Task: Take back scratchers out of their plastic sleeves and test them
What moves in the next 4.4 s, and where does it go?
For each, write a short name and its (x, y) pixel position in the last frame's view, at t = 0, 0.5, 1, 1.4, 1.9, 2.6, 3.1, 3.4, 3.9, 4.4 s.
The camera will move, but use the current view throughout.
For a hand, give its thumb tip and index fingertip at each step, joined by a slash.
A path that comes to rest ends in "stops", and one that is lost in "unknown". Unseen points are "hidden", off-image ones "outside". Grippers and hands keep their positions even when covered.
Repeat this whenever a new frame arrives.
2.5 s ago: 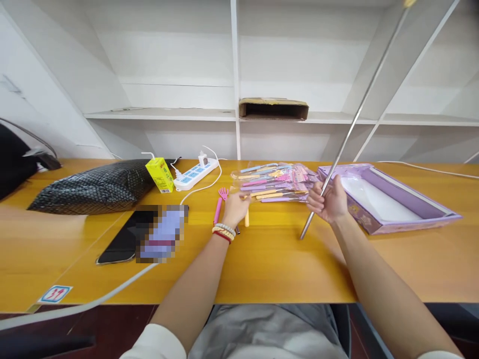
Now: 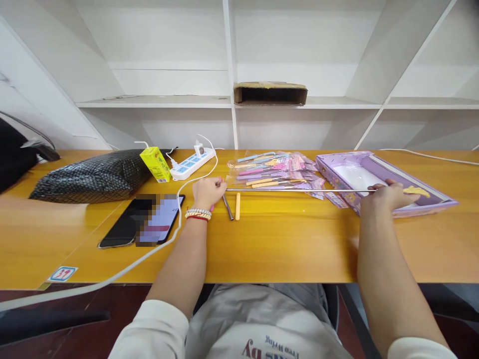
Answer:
telescopic back scratcher with yellow claw: (322, 190) (325, 195) (301, 184) (273, 186) (272, 190) (267, 192) (228, 181) (230, 196) (231, 197) (222, 194)
telescopic back scratcher with pink claw: (227, 205) (227, 205) (227, 205) (227, 205) (227, 205) (227, 205) (227, 205) (231, 212) (227, 207) (217, 209)
left hand: (223, 184)/(219, 191) (220, 183)/(213, 194) (225, 179)/(221, 189) (250, 180)/(244, 192) (260, 201)/(252, 200) (264, 198)/(257, 195) (233, 186)/(227, 188) (232, 193)/(227, 190) (232, 189)/(218, 185) (226, 193)/(221, 179)
right hand: (390, 185)/(407, 178) (427, 186)/(432, 190) (401, 166)/(380, 173) (304, 174)/(301, 184) (304, 175)/(301, 181) (288, 182)/(287, 181) unknown

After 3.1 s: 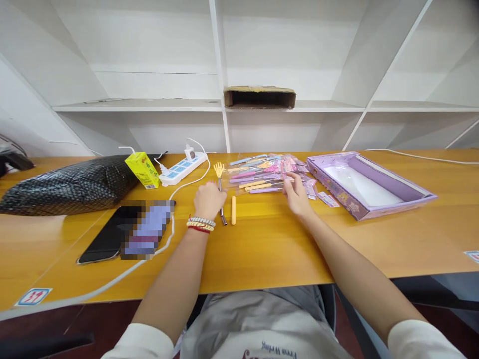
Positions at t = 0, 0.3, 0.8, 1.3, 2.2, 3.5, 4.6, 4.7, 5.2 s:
telescopic back scratcher with yellow claw: (220, 185) (223, 201) (224, 202) (215, 199) (204, 203) stops
yellow handle grip: (234, 210) (234, 210) (234, 210) (234, 210) (243, 218) hidden (195, 200) stops
telescopic back scratcher with pink claw: (223, 216) (224, 217) (220, 212) (209, 214) (201, 207) stops
left hand: (225, 190)/(219, 193) (225, 198)/(220, 194) (224, 194)/(210, 190) (219, 198)/(213, 184) (246, 203)/(236, 205) (215, 195)/(202, 191) (239, 191)/(240, 184) (239, 192)/(239, 186) (241, 192)/(244, 183)

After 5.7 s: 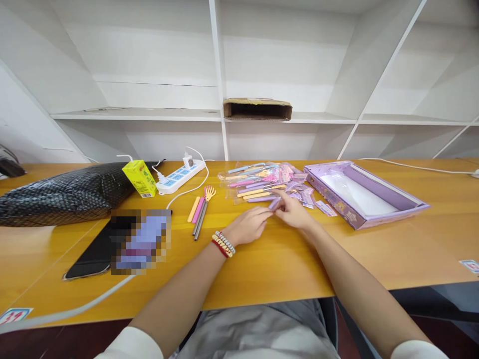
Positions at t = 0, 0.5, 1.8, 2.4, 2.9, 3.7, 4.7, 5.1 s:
purple telescopic back scratcher: (277, 202) (274, 190) (241, 193) (243, 192) (243, 200) (254, 198) (287, 177) (275, 185)
clear plastic sleeve with pink header: (280, 199) (274, 194) (237, 190) (239, 190) (231, 191) (220, 190) (244, 227) (245, 229)
left hand: (266, 222)/(276, 214) (268, 218)/(267, 211) (259, 202)/(254, 201) (255, 197)/(251, 196) (244, 192)/(240, 192) (223, 185)/(220, 186) (246, 203)/(241, 195) (255, 232)/(237, 223)
right hand: (277, 210)/(270, 196) (279, 213)/(269, 207) (268, 211)/(263, 208) (268, 213)/(262, 213) (266, 215)/(265, 212) (279, 208)/(271, 203) (284, 190)/(283, 195) (279, 195)/(285, 208)

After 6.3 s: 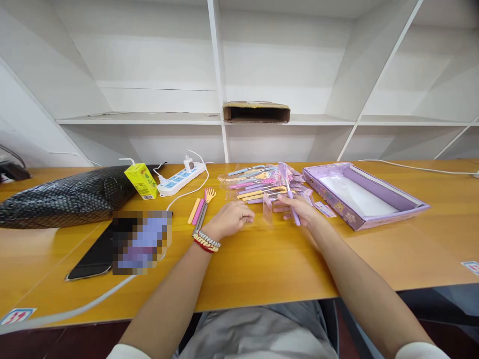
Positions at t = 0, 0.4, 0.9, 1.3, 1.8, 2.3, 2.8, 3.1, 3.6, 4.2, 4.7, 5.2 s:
purple telescopic back scratcher: (290, 194) (283, 200) (310, 190) (296, 197) (278, 206) (275, 201) (273, 200) (289, 188) (330, 186) (284, 191) (265, 206) (302, 194)
clear plastic sleeve with pink header: (268, 207) (261, 204) (266, 195) (263, 194) (263, 199) stops
left hand: (249, 218)/(252, 226) (251, 208)/(253, 210) (244, 202)/(246, 190) (258, 220)/(256, 210) (263, 217)/(266, 216) (260, 212)/(258, 211) (262, 210)/(264, 207) (223, 193)/(229, 190) (217, 191)/(221, 187) (241, 199)/(226, 203) (248, 209)/(246, 210) (205, 189)/(207, 193)
right hand: (277, 198)/(276, 201) (272, 204)/(274, 208) (288, 191)/(301, 195) unknown

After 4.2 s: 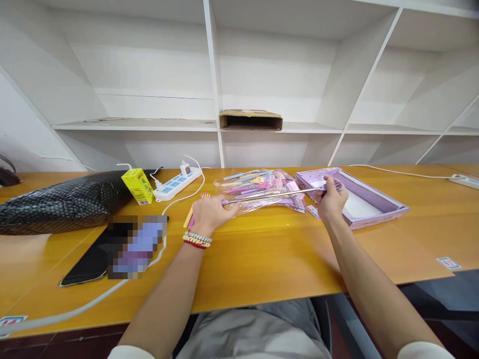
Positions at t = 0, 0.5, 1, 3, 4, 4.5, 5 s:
purple telescopic back scratcher: (277, 194) (259, 209) (293, 197) (313, 189) (295, 165) (313, 169) (323, 156)
left hand: (236, 203)/(222, 207) (244, 212)/(242, 214) (202, 194)/(204, 197) (227, 202)/(225, 200) (266, 218)/(261, 218) (266, 217)/(259, 223) (261, 218)/(266, 217)
right hand: (330, 176)/(327, 179) (270, 205)/(265, 211) (400, 189)/(408, 199) (423, 178)/(404, 186) (278, 187)/(271, 200) (290, 189)/(278, 203) (292, 188)/(279, 203)

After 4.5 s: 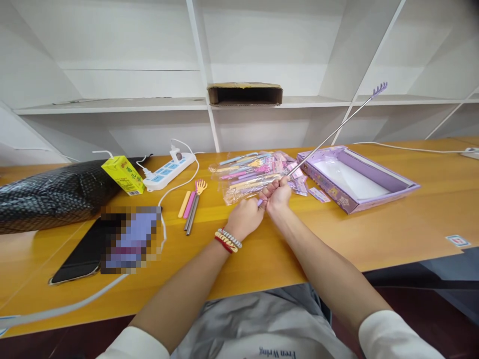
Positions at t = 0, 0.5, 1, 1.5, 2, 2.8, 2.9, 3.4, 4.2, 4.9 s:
purple telescopic back scratcher: (318, 148) (331, 131) (326, 134) (342, 125) (339, 129) (347, 118) (348, 118) (343, 130) (326, 126) (330, 143)
left hand: (265, 204)/(258, 209) (260, 205)/(265, 203) (270, 210)/(260, 204) (269, 209)/(258, 202) (274, 210)/(262, 208) (271, 207)/(263, 202) (272, 207)/(262, 201) (279, 206)/(262, 208) (281, 216)/(262, 217) (279, 210)/(268, 209)
right hand: (291, 172)/(277, 188) (293, 171)/(279, 188) (296, 170)/(280, 188) (301, 169)/(283, 186) (302, 166)/(286, 184) (302, 167)/(284, 185) (304, 167)/(285, 184) (311, 165)/(290, 182) (306, 160)/(291, 180) (315, 162)/(300, 179)

